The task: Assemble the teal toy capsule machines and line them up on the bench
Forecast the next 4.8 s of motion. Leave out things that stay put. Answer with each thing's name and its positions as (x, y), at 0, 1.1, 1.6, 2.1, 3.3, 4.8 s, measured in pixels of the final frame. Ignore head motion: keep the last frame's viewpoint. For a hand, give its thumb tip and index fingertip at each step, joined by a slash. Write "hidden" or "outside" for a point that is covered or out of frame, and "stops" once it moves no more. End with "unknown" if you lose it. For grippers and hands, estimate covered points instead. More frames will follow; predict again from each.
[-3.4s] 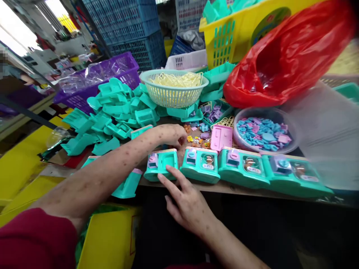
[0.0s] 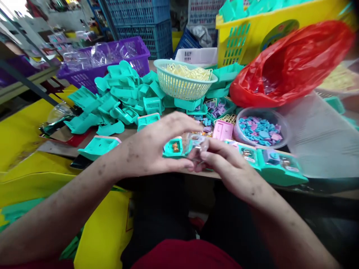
clear plastic window cover: (195, 146) (172, 140) (172, 143) (173, 145) stops
left hand: (192, 161)/(201, 135) (178, 136)/(171, 138) (175, 151)/(177, 140) (176, 151)/(179, 139) (177, 152)/(182, 142) (180, 152)/(181, 150)
right hand: (198, 150)/(200, 158) (173, 195)/(168, 189) (176, 186)/(168, 169) (178, 182)/(174, 157) stops

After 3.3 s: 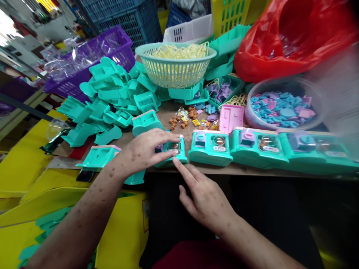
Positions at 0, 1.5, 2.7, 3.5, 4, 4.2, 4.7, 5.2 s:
left hand: (177, 153)/(182, 141) (181, 154)/(182, 150) (178, 145)/(179, 140) (184, 139)/(175, 141) (174, 145)/(170, 140) (174, 150)/(167, 144) (169, 146)/(165, 145) (171, 143)/(166, 143)
right hand: (184, 187)/(174, 159) (184, 185)/(174, 159) (184, 181)/(182, 150) (179, 180)/(181, 150) (175, 182)/(177, 149) (176, 180)/(177, 151) (178, 179)/(177, 151) (177, 171)/(175, 154)

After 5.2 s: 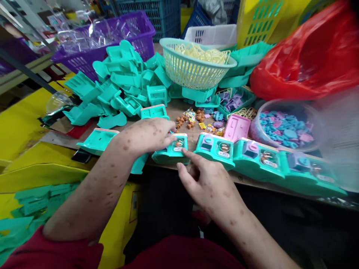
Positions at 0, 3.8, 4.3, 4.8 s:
teal toy machine housing: (99, 140) (108, 136) (93, 129) (93, 129)
left hand: (179, 139)/(172, 138) (117, 143)/(122, 130) (180, 119)/(184, 120) (176, 119)/(177, 116)
right hand: (181, 167)/(181, 150) (222, 222)/(213, 209) unknown

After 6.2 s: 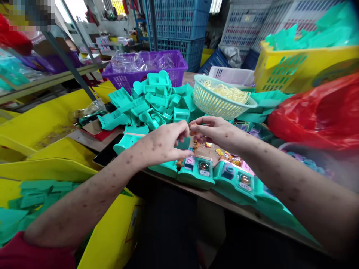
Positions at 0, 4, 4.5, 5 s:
left hand: (188, 154)/(186, 143) (241, 143)/(239, 138) (236, 148)/(234, 148) (238, 150)/(235, 148)

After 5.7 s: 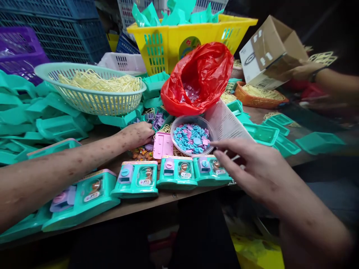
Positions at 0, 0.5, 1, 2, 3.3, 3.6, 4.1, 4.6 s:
small lilac plastic insert: hidden (132, 132) outside outside outside outside outside outside
small lilac plastic insert: hidden hidden (104, 208) outside outside outside outside outside
left hand: (152, 138)/(148, 140) (133, 132)/(133, 137) outside outside outside outside/(2, 216) outside outside
right hand: (215, 157)/(207, 150) (187, 127)/(187, 127) (81, 234)/(100, 214) outside outside outside outside outside

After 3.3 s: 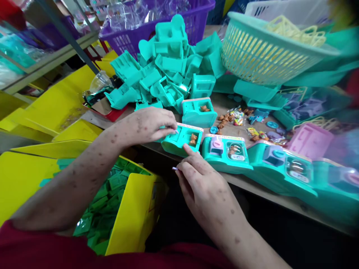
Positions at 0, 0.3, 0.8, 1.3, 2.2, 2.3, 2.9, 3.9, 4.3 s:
small lilac plastic insert: (175, 169) (175, 168) (172, 165) (141, 132) (138, 115) stops
left hand: (175, 131)/(175, 133) (177, 131)/(177, 134) (169, 158)/(177, 147) (143, 136)/(145, 132) (141, 116)/(139, 116) (141, 116)/(139, 116) (141, 119)/(138, 120) (138, 118)/(141, 117) (146, 101)/(149, 103)
right hand: (180, 171)/(174, 172) (179, 170)/(174, 173) (177, 170)/(174, 171) (171, 160)/(168, 162) (171, 161)/(163, 159) (171, 161)/(163, 158) (171, 161)/(164, 158) (202, 93)/(203, 92) (192, 99)/(189, 97)

